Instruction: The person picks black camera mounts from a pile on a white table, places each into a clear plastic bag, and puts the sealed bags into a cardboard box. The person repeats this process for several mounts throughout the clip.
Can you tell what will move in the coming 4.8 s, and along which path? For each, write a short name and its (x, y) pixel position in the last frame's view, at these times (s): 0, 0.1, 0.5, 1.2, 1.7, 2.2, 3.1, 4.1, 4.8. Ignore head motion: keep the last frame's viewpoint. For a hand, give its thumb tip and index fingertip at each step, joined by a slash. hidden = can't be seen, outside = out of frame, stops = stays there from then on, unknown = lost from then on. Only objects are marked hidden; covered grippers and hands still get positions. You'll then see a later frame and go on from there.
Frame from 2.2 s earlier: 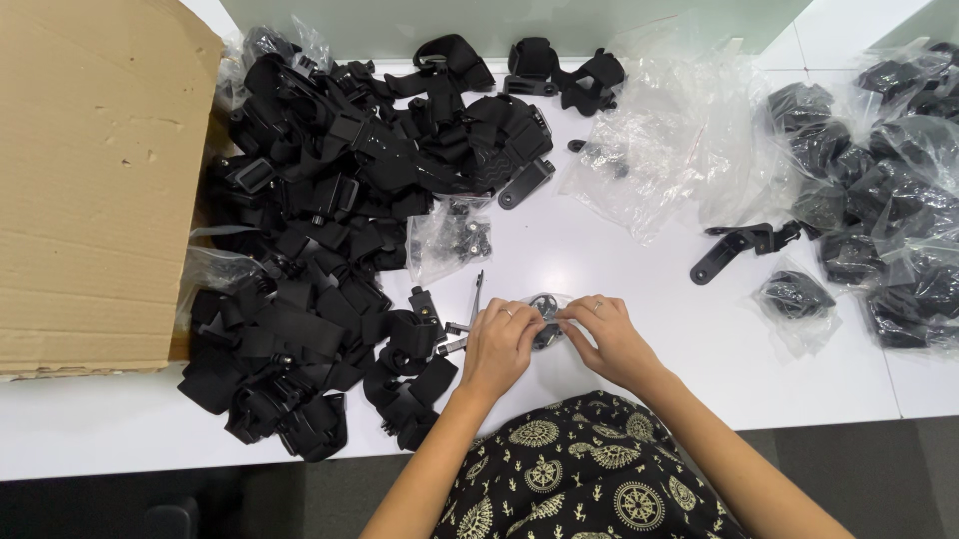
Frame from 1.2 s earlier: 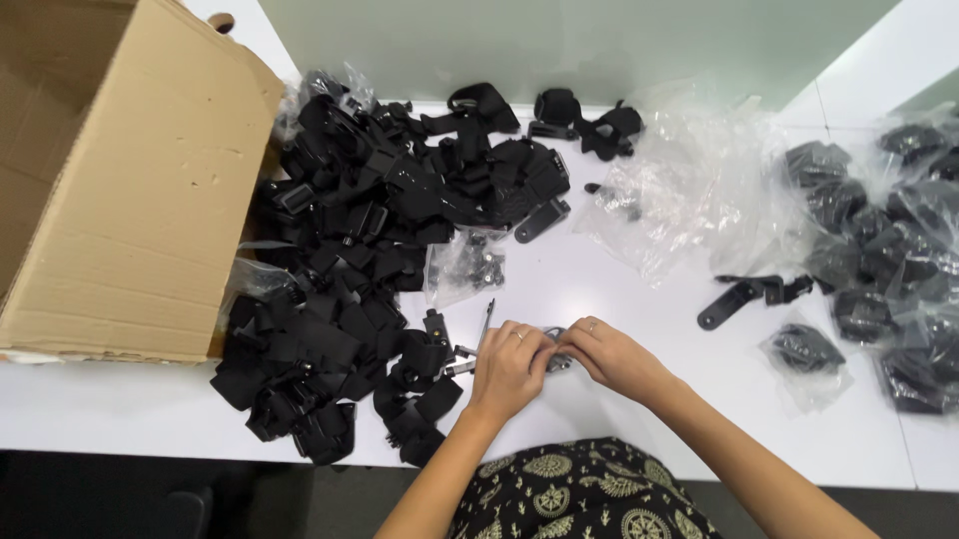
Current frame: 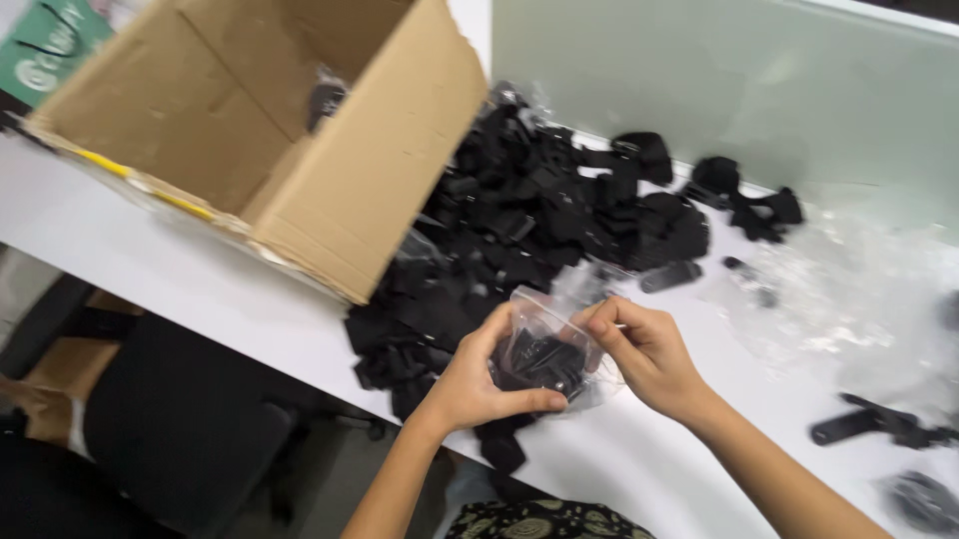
black mount in clear bag: (548, 356) (495, 339) (187, 129) (344, 131) (349, 118) (349, 118) hidden hidden hidden
clear plastic bag: (415, 249) (415, 249) (415, 249) (415, 249) (415, 249) (415, 249) (415, 249) (410, 233) (540, 339)
left hand: (556, 406)/(544, 319) (502, 384)/(504, 310) (203, 141)/(198, 123) (357, 122)/(357, 129) (380, 193)/(351, 143) (336, 165)/(337, 150) (502, 348)/(497, 343) (442, 231)/(406, 218) (524, 308)/(529, 294)
right hand: (597, 322)/(589, 341) (542, 291)/(533, 312) (340, 170)/(343, 144) (314, 149)/(320, 116) (315, 150)/(323, 119) (316, 153)/(318, 114) (525, 369)/(533, 330) (569, 411)/(570, 369) (572, 334)/(582, 300)

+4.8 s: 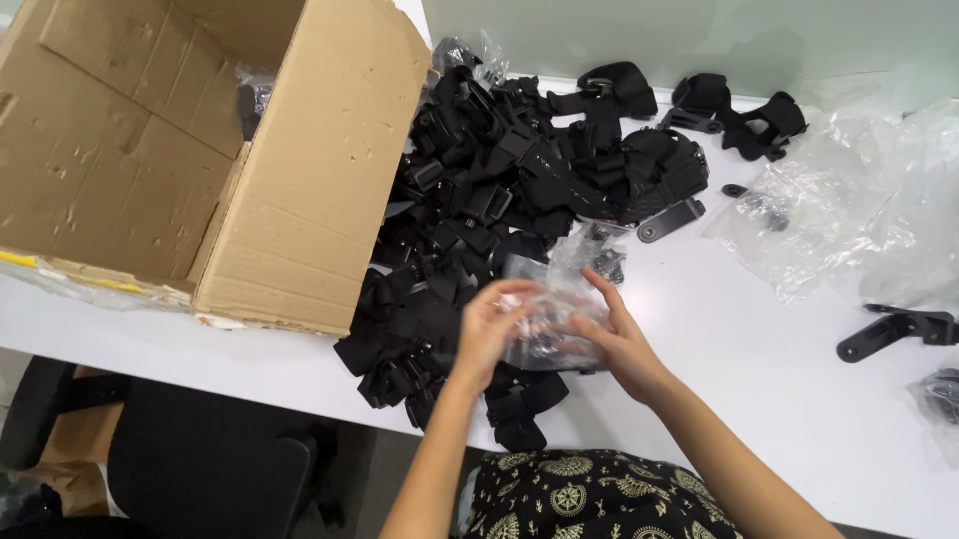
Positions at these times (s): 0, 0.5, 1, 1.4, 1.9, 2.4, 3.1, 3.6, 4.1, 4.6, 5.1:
cardboard box: (210, 162) (210, 162) (210, 162) (210, 162) (181, 146) (242, 172) stops
clear plastic bag: (547, 326) (691, 271) (691, 271) hidden hidden hidden hidden hidden hidden hidden hidden
clear plastic bag: hidden hidden (555, 270) (690, 230) (676, 234) stops
clear plastic bag: (489, 58) (489, 58) (489, 58) (489, 58) (489, 58) (489, 58) (531, 69) (616, 97) (616, 97) (621, 96) (737, 158)
clear plastic bag: hidden hidden hidden hidden (430, 70) (430, 70) (430, 70) (491, 41) (654, 103) (654, 103) hidden
left hand: (524, 301)/(526, 284) (367, 237)/(365, 186) (517, 231)/(530, 237) (366, 215)/(379, 182) (325, 209)/(335, 172) (429, 89)/(401, 68) (534, 98)/(531, 69) (480, 33)/(479, 41) (530, 84)/(519, 80) (447, 88)/(422, 86) (469, 93)/(439, 72)
right hand: (579, 318)/(583, 276) (666, 337)/(689, 288) (613, 278)/(608, 247) (680, 264)/(715, 219) (676, 282)/(698, 250) (665, 262)/(687, 230) (662, 261)/(682, 237) (664, 256)/(687, 230) (670, 174)/(703, 132) (592, 147)/(601, 116) (748, 177)/(751, 173)

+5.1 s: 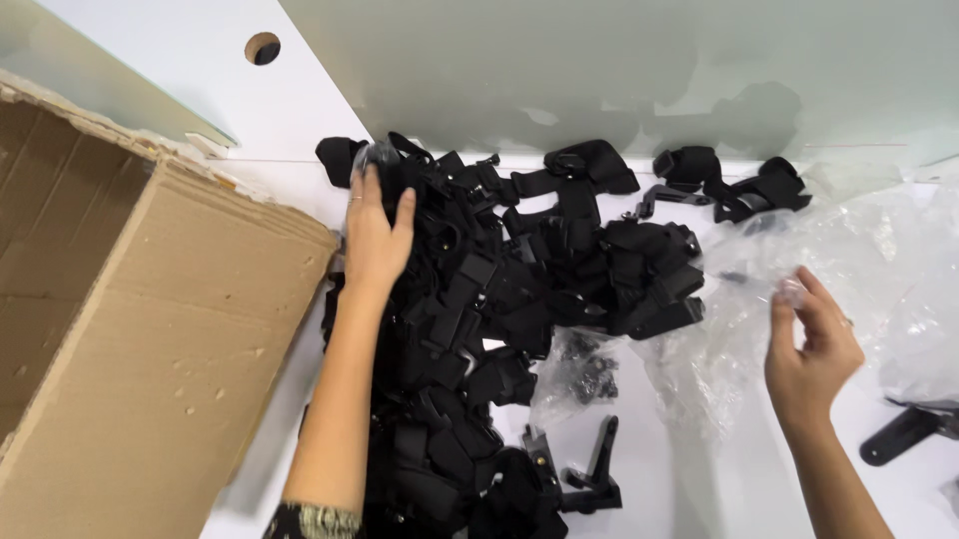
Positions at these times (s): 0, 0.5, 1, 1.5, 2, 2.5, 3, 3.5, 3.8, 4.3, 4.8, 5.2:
cardboard box: (135, 322) (83, 325) (70, 316) (164, 323) stops
clear plastic bag: (692, 382) (692, 382) (700, 449) (718, 475) (693, 530) outside outside outside outside outside outside outside
left hand: (409, 192)/(369, 164) (85, 468)/outside (156, 425)/(37, 457) (288, 480)/(196, 499) (630, 509)/(628, 476) (598, 538)/(600, 509) (590, 534)/(592, 503) outside/(626, 532) outside/(638, 525) outside/(707, 509) outside outside
right hand: (779, 300)/(783, 293) (735, 412)/(737, 398) (741, 489)/(744, 465) (755, 513)/(751, 503) outside outside/(730, 511) outside/(775, 524) outside/(766, 516) outside/(742, 531) outside/(859, 523) outside outside

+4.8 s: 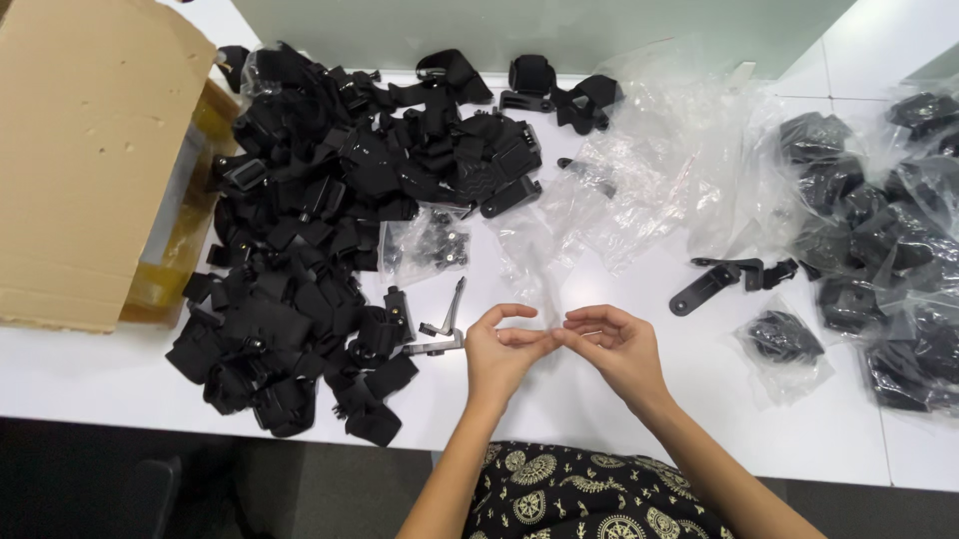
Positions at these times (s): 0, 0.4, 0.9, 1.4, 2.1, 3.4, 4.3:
clear plastic bag: (551, 322) (542, 327) (548, 323) (555, 331) (558, 342) stops
black strap camera mount: (378, 332) (378, 332) (378, 332) (378, 332) (378, 332) (389, 312) (532, 333)
left hand: (556, 337)/(535, 313) (563, 342)/(560, 339) (560, 343)/(561, 343) (539, 338)/(534, 326) (525, 345)/(550, 319) (356, 319)/(358, 312) (504, 353)/(513, 301)
right hand: (566, 335)/(568, 317) (571, 334)/(567, 330) (572, 340)/(577, 338) (580, 341)/(587, 331) (593, 343)/(564, 316) (603, 314)/(606, 297) (587, 312)/(550, 286)

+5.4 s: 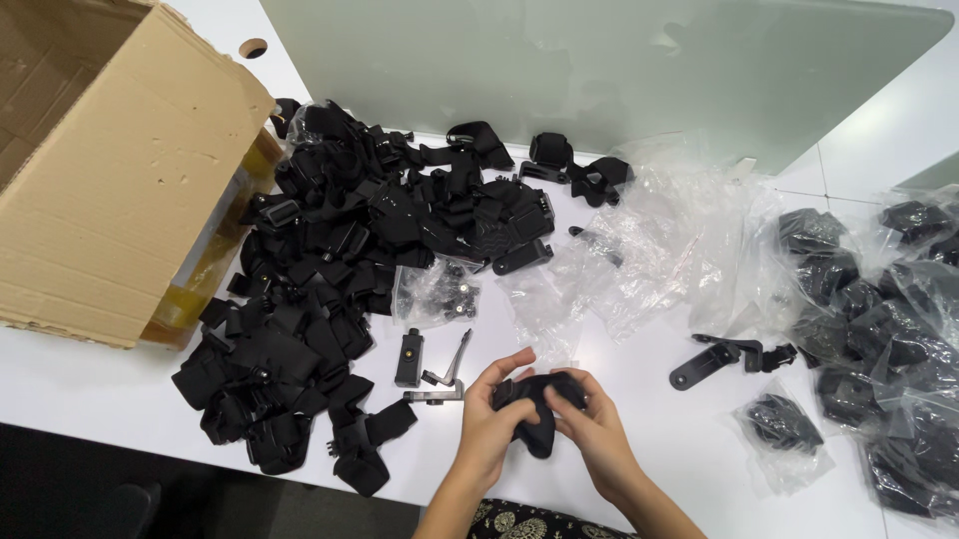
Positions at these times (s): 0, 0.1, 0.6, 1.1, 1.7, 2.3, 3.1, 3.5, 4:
clear plastic bag: (551, 398) (551, 398) (551, 398) (559, 394) (564, 395) (552, 402) (519, 394) (524, 389) (505, 399)
black strap camera mount: (539, 407) (532, 403) (621, 381) (648, 385) (624, 384) (577, 391) (522, 394) (514, 392) (500, 398)
left hand: (533, 410)/(533, 357) (533, 393)/(525, 349) (555, 356)/(540, 334) (573, 443)/(546, 341) (563, 421)/(549, 365) (581, 436)/(556, 371) (488, 376)/(491, 374) (493, 380)/(492, 370) (469, 379)/(472, 371)
right hand: (552, 390)/(547, 375) (547, 397)/(540, 374) (653, 365)/(619, 363) (685, 366)/(653, 367) (641, 374)/(631, 375) (581, 394)/(592, 378) (565, 409)/(539, 397) (566, 411)/(562, 392) (556, 408)/(560, 401)

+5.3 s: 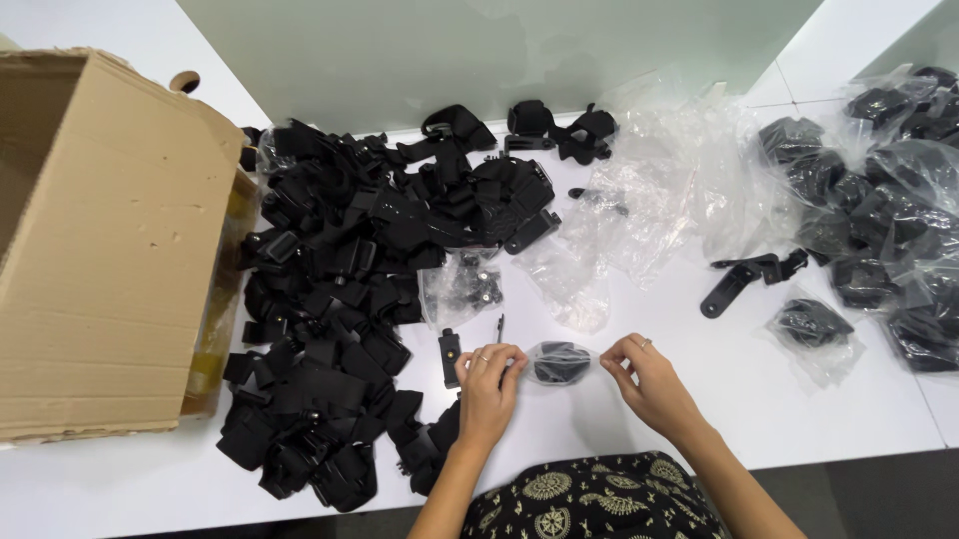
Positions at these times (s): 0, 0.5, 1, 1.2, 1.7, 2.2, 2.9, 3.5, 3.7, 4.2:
clear plastic bag: (562, 364) (555, 362) (550, 362) (544, 359) (548, 362) (545, 360) (549, 364) (546, 367) (551, 366) (571, 344)
black strap camera mount: (560, 362) (555, 362) (550, 362) (544, 359) (548, 362) (545, 360) (549, 364) (546, 368) (551, 368) (571, 344)
left hand: (521, 362)/(517, 358) (527, 362)/(519, 358) (517, 357)/(512, 356) (513, 357)/(509, 355) (529, 357)/(520, 350) (524, 357)/(520, 353) (538, 361)/(533, 358) (541, 364)/(539, 364) (544, 361)/(542, 361) (558, 349)/(532, 348)
right hand: (602, 363)/(606, 360) (587, 356)/(587, 345) (582, 347)/(586, 342) (579, 348)/(581, 343) (578, 347)/(580, 340) (567, 355)/(567, 349) (561, 365)/(563, 358) (557, 373)/(559, 364) (562, 367)/(562, 360) (584, 351)/(619, 344)

